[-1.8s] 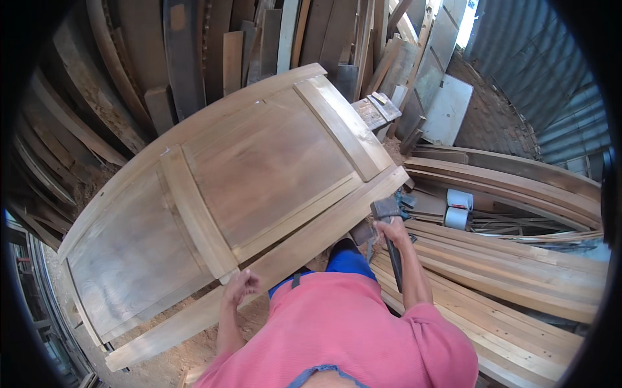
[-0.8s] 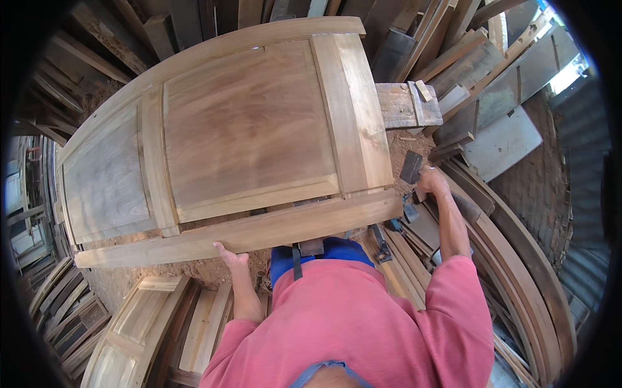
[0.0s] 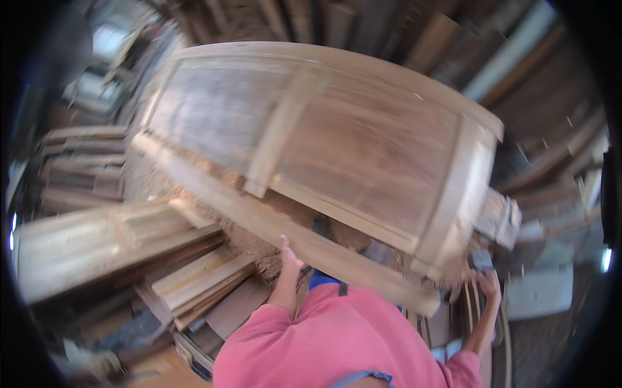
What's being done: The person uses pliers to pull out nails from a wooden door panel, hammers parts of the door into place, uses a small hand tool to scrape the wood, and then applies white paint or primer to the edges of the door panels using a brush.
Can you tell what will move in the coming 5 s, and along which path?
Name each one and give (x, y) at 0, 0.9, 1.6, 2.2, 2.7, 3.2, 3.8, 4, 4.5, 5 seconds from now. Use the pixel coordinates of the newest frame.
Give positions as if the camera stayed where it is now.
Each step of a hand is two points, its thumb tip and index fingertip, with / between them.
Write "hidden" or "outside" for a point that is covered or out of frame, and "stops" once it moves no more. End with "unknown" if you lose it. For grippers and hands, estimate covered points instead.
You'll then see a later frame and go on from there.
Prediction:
dark short-handled mallet: (483, 267) (450, 226) stops
long grooved wooden door stile: (272, 228) (253, 212) (225, 202) (235, 188) (291, 180) (323, 130) (325, 123) (334, 120) stops
left hand: (281, 235)/(294, 234) (259, 224)/(272, 220) (223, 208)/(237, 207) (224, 193)/(240, 184) (244, 156)/(262, 152) (255, 121)/(269, 125) (215, 205)/(243, 256) (190, 239)/(222, 286) (168, 245)/(193, 282) (207, 274)/(231, 292)
right hand: (475, 273)/(474, 275) (373, 254)/(379, 243) (340, 277)/(350, 257) (362, 286)/(378, 271) (375, 240)/(385, 228) (413, 166)/(415, 158) (401, 151)/(415, 137) (373, 186)/(380, 180) (355, 220)/(364, 217) (392, 232)/(409, 228)

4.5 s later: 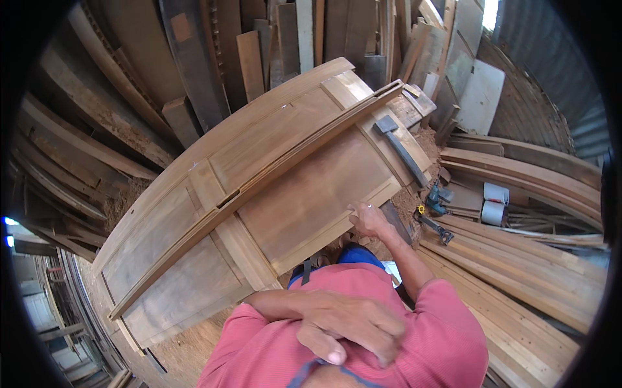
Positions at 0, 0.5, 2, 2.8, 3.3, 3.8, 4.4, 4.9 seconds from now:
dark short-handled mallet: (400, 147) (400, 147) (411, 123) stops
small white-tipped applicator stick: hidden hidden hidden hidden (398, 278) (398, 278) (390, 281) (391, 251)
left hand: (333, 365)/(373, 359) (374, 339)/(390, 330) (352, 209)/(314, 189) (347, 210)/(320, 182) (332, 208)/(306, 181) (313, 205)/(292, 179) (311, 204)/(290, 187) (308, 207)/(284, 190)
right hand: (352, 218)/(352, 209) (376, 194)/(381, 179) (423, 149)/(427, 143) (422, 257)/(419, 262) (413, 295)/(412, 295) (394, 289)/(399, 286) (391, 284)/(391, 283) (397, 263)/(398, 265)

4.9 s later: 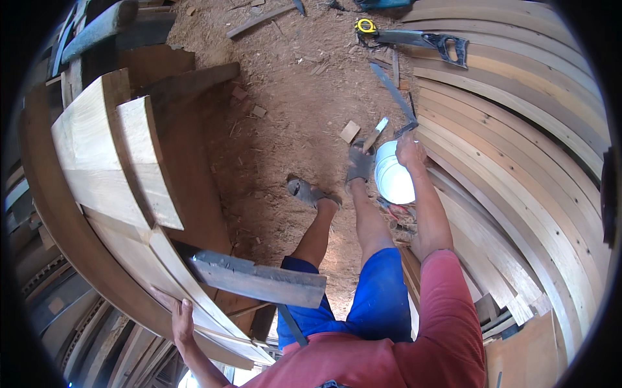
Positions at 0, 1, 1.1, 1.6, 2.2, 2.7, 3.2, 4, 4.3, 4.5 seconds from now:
small white-tipped applicator stick: (376, 134) (337, 103) (281, 82) (182, 91) (183, 81) (206, 75) (249, 61) (205, 56) (195, 53) (201, 75)
right hand: (401, 142)/(405, 139) (342, 117)/(343, 103) (285, 93)/(286, 82) (192, 97)/(187, 87) (193, 86)/(189, 93) (216, 85)/(212, 92) (252, 77)/(251, 75) (214, 57)/(211, 46) (200, 61)/(197, 53) (210, 83)/(205, 74)

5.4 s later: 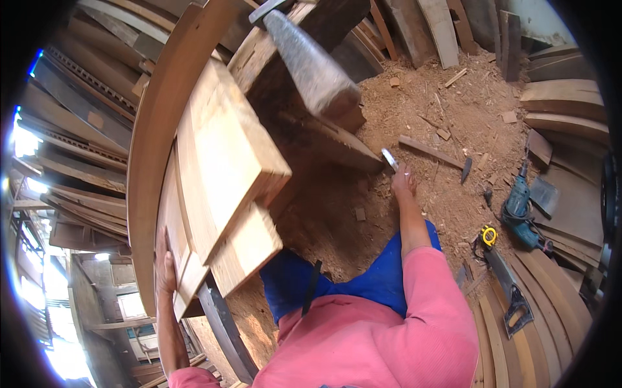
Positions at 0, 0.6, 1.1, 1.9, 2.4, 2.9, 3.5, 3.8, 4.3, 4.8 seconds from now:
small white-tipped applicator stick: (391, 161) (390, 139) hidden hidden hidden hidden hidden hidden (327, 126) hidden
right hand: (397, 172)/(402, 165) (376, 156)/(380, 154) (330, 129)/(333, 126) (330, 125)/(329, 122) (329, 126)/(330, 123) (329, 124)/(331, 123) (330, 125)/(327, 119) (330, 124)/(328, 117) (336, 122)/(337, 117) (328, 125)/(327, 121)

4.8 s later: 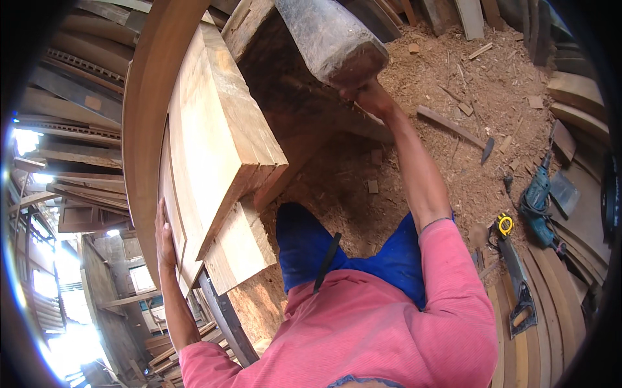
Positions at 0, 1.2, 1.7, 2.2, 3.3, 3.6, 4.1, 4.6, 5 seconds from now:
white plastic bucket: hidden hidden hidden hidden hidden hidden (360, 385) (360, 385) (382, 353)
round white bucket lid: hidden hidden hidden hidden hidden hidden (358, 387) (358, 387) (380, 356)
small white-tipped applicator stick: hidden (370, 109) (387, 112) (371, 144) (397, 167) (407, 176) (396, 265) (409, 362) (415, 299)
left hand: (167, 224)/(161, 200) (166, 219)/(161, 194) (166, 215)/(162, 193) (166, 215)/(161, 195) (188, 213)/(178, 181) (189, 222)/(179, 188) (171, 248)/(166, 216) (174, 226)/(172, 199) (171, 229)/(168, 199)
right hand: (342, 89)/(340, 85) (379, 117)/(380, 105) (389, 130)/(390, 124) (387, 155)/(386, 146) (388, 159)/(390, 154) (381, 180)/(385, 177) (375, 278)/(384, 269) (397, 360)/(399, 353) (409, 315)/(417, 313)

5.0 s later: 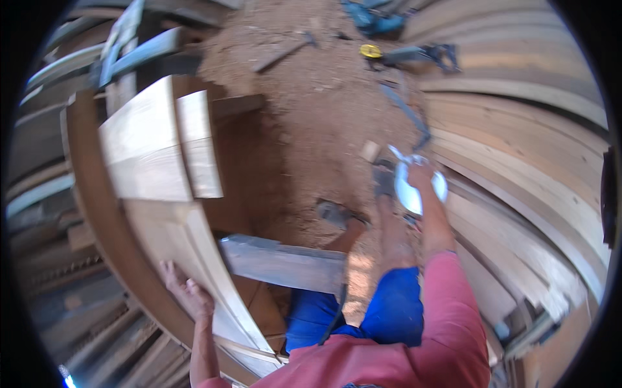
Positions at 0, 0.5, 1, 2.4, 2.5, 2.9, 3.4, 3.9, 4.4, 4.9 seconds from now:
long grooved wooden door stile: (105, 238) (105, 238) (105, 238) (191, 314) (189, 318) (159, 326) stops
white plastic bucket: (418, 186) (422, 192) (433, 232) (67, 219) (74, 204) (98, 166) (74, 192) (56, 202) (52, 227) (102, 167)
round white bucket lid: (421, 189) (425, 197) (435, 259) (48, 230) (50, 217) (62, 193) (35, 256) hidden (116, 334) (138, 330)
small white-tipped applicator stick: (398, 155) (435, 178) (462, 158) hidden hidden (73, 28) (78, 43) hidden (39, 190) (87, 143)
left hand: (190, 279)/(169, 262) (203, 274)/(179, 258) (209, 263)/(183, 246) (185, 271)/(178, 267) (185, 280)/(178, 274) (157, 298)/(143, 287) (108, 217)/(92, 199) (84, 233)/(62, 218) (172, 298)/(163, 273) (225, 269)/(210, 243)
right hand: (410, 166)/(413, 160) (425, 183)/(424, 186) (450, 180)/(447, 190) unknown

